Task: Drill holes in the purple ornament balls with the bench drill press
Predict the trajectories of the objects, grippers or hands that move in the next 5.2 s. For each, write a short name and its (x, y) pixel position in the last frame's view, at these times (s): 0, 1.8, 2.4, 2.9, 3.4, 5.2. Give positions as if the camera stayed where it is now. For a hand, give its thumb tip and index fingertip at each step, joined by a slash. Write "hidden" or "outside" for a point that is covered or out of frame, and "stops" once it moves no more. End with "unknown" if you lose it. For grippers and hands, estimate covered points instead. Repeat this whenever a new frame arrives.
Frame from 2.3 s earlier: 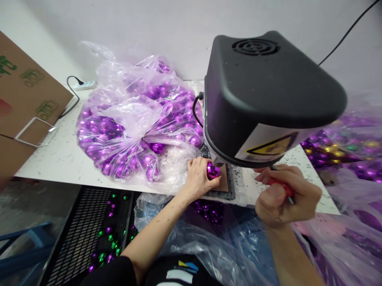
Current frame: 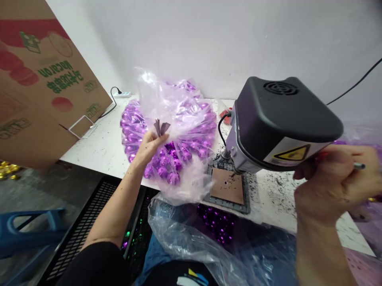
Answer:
drill press feed lever with red grip: (325, 156) hidden (336, 131) (336, 131) (336, 131) hidden
left hand: (166, 131)/(163, 129) (187, 161)/(186, 159) (162, 175)/(152, 161) (163, 159)/(157, 150) (185, 191)/(182, 177) (163, 131)/(165, 137)
right hand: (345, 148)/(304, 164) (341, 136)/(316, 142) unknown

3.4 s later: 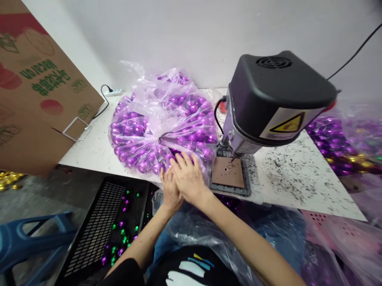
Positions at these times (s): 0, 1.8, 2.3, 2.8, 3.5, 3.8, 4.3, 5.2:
clear plastic bag of purple balls: (164, 127) (164, 127) (160, 129) (163, 130) (163, 133) (164, 133) (162, 133) (162, 135)
left hand: (186, 181)/(182, 168) (159, 125)/(162, 130) unknown
right hand: (174, 171)/(171, 160) (171, 145)/(176, 144) (180, 158)/(182, 164) (159, 139)/(159, 140) (158, 140)/(161, 133) (156, 140)/(160, 133) (159, 137)/(165, 133) (160, 129)/(161, 128)

